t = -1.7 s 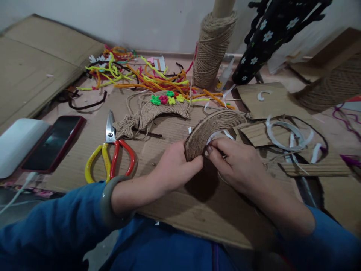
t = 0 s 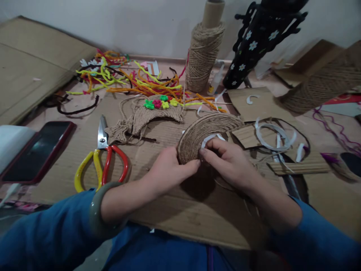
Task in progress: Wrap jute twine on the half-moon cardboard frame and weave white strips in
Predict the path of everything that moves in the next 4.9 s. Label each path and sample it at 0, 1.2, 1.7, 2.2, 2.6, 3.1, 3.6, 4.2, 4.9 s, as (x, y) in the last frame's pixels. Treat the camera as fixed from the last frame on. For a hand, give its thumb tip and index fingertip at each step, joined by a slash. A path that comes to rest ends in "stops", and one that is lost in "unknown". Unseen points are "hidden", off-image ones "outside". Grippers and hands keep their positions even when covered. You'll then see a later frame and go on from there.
twine-covered half-moon cardboard frame: (194, 139) (187, 137) stops
left hand: (200, 162)/(200, 159) (198, 155)/(200, 150) (195, 153)/(196, 155) (195, 154)/(194, 158) (194, 153)/(194, 156) (194, 154)/(194, 157) (194, 154)/(194, 156) (194, 153)/(193, 156) (195, 156)/(195, 158)
right hand: (200, 150)/(204, 159) (203, 149)/(201, 150) (201, 150)/(199, 148) (199, 152)/(200, 154) (199, 151)/(201, 153) (200, 151)/(200, 152) (202, 152)/(202, 156) (200, 151)/(199, 153) (203, 151)/(202, 157)

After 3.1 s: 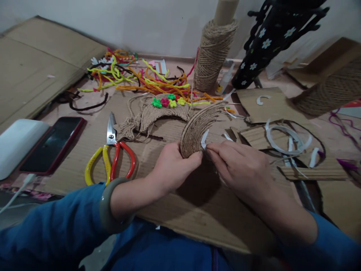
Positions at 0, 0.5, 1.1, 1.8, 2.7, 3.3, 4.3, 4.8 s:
left hand: (203, 153)/(203, 157) (203, 153)/(203, 156) (203, 152)/(202, 156) (204, 156)/(204, 158) (204, 154)/(204, 153) (204, 153)/(203, 154) (204, 149)/(207, 148) (207, 150)/(208, 145)
right hand: (209, 151)/(209, 152) (211, 152)/(211, 156) (210, 151)/(208, 153) (213, 151)/(211, 157) (213, 153)/(210, 160) (213, 154)/(211, 161) (209, 151)/(205, 149) (211, 151)/(210, 159)

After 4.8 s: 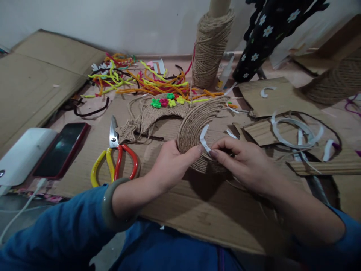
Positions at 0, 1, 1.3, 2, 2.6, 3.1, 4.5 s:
twine-covered half-moon cardboard frame: (191, 132) (199, 138) (199, 137) (199, 138) (202, 143) (199, 143) (198, 139)
left hand: (207, 148)/(209, 143) (214, 157)/(216, 153) (211, 156)/(214, 154) (212, 157)/(213, 158) (218, 164)/(217, 164) (216, 161)/(217, 158) (215, 163)/(218, 152)

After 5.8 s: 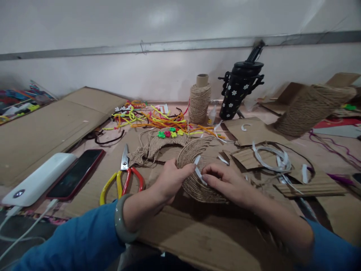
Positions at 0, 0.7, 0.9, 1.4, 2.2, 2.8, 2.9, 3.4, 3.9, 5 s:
twine-covered half-moon cardboard frame: (188, 160) (183, 157) (180, 153) (182, 151) (185, 154) (187, 157) (188, 157) (191, 162) stops
left hand: (198, 165)/(197, 164) (199, 162)/(198, 159) (194, 158)/(194, 153) (202, 166)/(200, 157) (205, 171)/(202, 163) (205, 174)/(205, 168) (205, 177)/(205, 172) (202, 178)/(206, 177) (202, 177)/(209, 173) (204, 178)/(210, 173)
right hand: (202, 176)/(204, 182) (205, 173)/(205, 178) (206, 176)/(203, 171) (209, 172)/(206, 171) (209, 173)/(205, 177) (212, 170)/(209, 173) (212, 170)/(209, 174) (207, 174)/(205, 175) stops

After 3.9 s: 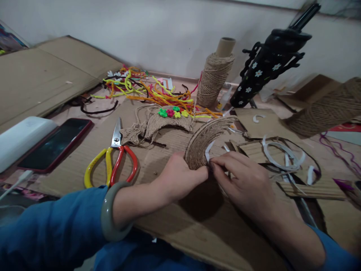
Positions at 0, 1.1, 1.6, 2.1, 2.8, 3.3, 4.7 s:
left hand: (208, 168)/(215, 163) (210, 168)/(217, 164) (211, 171)/(217, 164) (210, 167)/(213, 163) (213, 163)/(212, 157) (217, 170)/(219, 161) (220, 174)/(222, 161)
right hand: (214, 163)/(211, 164) (214, 164)/(209, 165) (215, 164)/(210, 168) (216, 162)/(209, 166) (214, 168)/(209, 173) (214, 166)/(210, 173) (217, 163)/(214, 170)

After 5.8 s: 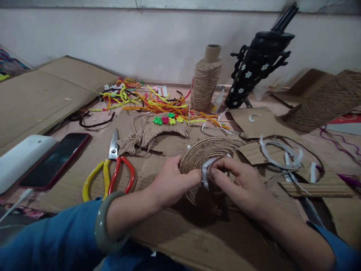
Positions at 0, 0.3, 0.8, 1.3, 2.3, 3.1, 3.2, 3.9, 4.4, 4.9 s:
twine-covered half-moon cardboard frame: (193, 162) (190, 153) (191, 153) (192, 154) (196, 163) (194, 182) (194, 183) (193, 179) (195, 178) (194, 176)
left hand: (209, 175)/(209, 168) (207, 166)/(205, 161) (209, 167)/(206, 160) (210, 164)/(210, 161) (212, 172)/(211, 167) (212, 175)/(211, 175) (213, 176)/(211, 175) (212, 172)/(209, 171) (208, 172)/(207, 175) (206, 170)/(204, 172)
right hand: (212, 169)/(209, 177) (217, 164)/(214, 173) (220, 161)/(214, 166) (221, 160)/(215, 162) (212, 160)/(212, 162) (209, 166)/(213, 174) (209, 166)/(212, 175) (214, 164)/(210, 168) (214, 168)/(208, 172) (213, 164)/(207, 167)

